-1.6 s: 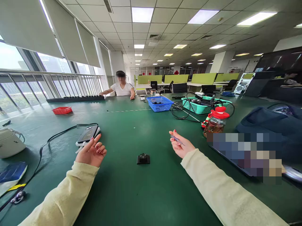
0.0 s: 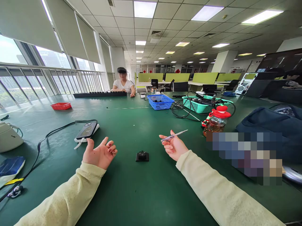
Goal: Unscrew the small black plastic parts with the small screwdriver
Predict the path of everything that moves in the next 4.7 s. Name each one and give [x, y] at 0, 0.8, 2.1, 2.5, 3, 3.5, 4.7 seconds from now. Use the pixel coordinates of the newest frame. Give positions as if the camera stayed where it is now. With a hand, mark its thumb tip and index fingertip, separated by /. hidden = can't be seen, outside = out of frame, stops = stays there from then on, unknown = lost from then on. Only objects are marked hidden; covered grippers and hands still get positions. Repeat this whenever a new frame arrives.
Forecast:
small clear-handled screwdriver: [174, 136] [147, 142] [150, 143] [150, 141] [153, 139] [152, 141] [151, 143]
left hand: [91, 136]/[106, 139] [144, 160]/[149, 149] [142, 159]/[143, 152] stops
right hand: [170, 131]/[161, 136] [150, 139]/[152, 140] [150, 145]/[151, 133] [150, 141]/[151, 130] [153, 137]/[157, 128] [153, 141]/[155, 129] [152, 143]/[153, 132]

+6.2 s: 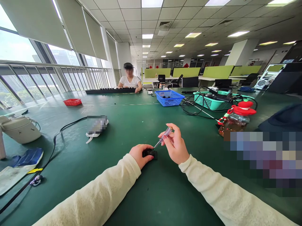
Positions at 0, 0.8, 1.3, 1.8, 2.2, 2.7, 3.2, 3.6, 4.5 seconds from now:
left hand: [151, 157]/[153, 149] [146, 157]/[146, 148] [146, 156]/[146, 148] [147, 155]/[147, 147] [147, 155]/[148, 147] [146, 156]/[148, 147] [148, 155]/[148, 147] [149, 158]/[149, 149] [148, 158]/[149, 149]
right hand: [164, 137]/[166, 127] [166, 133]/[171, 127] [166, 133]/[170, 127] [166, 132]/[170, 126] [164, 133]/[169, 130] [166, 133]/[172, 134] [170, 129]/[173, 132] [166, 131]/[171, 130] [166, 135]/[168, 128]

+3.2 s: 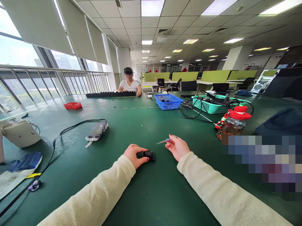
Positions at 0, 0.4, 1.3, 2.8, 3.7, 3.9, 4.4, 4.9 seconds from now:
small clear-handled screwdriver: [166, 141] [164, 142] [164, 142] [162, 143] [161, 145] [162, 143] stops
right hand: [169, 133]/[172, 136] [165, 135]/[170, 134] [164, 139]/[167, 132] [162, 142]/[163, 134] [162, 146]/[161, 138] [163, 143]/[164, 135] [163, 140]/[165, 134] [162, 140]/[166, 134]

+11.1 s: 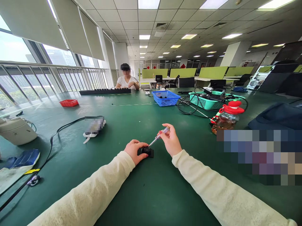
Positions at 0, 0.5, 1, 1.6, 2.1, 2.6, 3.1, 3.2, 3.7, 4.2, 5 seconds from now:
small clear-handled screwdriver: [159, 136] [160, 136] [159, 137] [158, 140] [160, 136] [156, 138] [158, 137] [158, 137] [157, 136] [153, 140] [151, 140]
small black insert with metal prongs: hidden hidden hidden [148, 152] [150, 167] stops
right hand: [159, 131]/[163, 126] [159, 131]/[162, 126] [160, 130]/[163, 130] [161, 134]/[163, 133] [161, 134]/[162, 127] [153, 138]/[154, 130] [158, 135]/[158, 128] [158, 135]/[156, 128] [156, 134]/[158, 124] [153, 141]/[147, 131] [151, 140]/[148, 132]

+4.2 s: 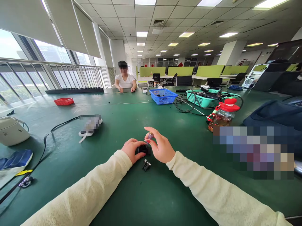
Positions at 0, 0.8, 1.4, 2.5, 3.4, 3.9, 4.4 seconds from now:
small clear-handled screwdriver: [149, 138] [148, 138] [149, 138] [162, 131] [159, 134] [158, 135] [157, 135]
black plastic housing: [146, 149] [147, 149] [146, 149] [144, 149] [143, 149] [129, 153] hidden
small black insert with metal prongs: [147, 165] [147, 165] [147, 165] [147, 165] [142, 159] [129, 162] hidden
black plastic cover piece: [138, 150] [139, 150] [141, 149] [129, 143] [126, 149] [115, 153] hidden
left hand: [143, 154]/[146, 144] [144, 153]/[146, 144] [143, 151]/[146, 145] [129, 148]/[135, 141] [144, 158]/[150, 148] [128, 163]/[135, 155] unknown
right hand: [150, 139]/[144, 129] [148, 138]/[145, 130] [149, 138]/[146, 130] [162, 130]/[166, 123] [159, 132]/[160, 125] [157, 133]/[158, 125] [157, 133]/[157, 125]

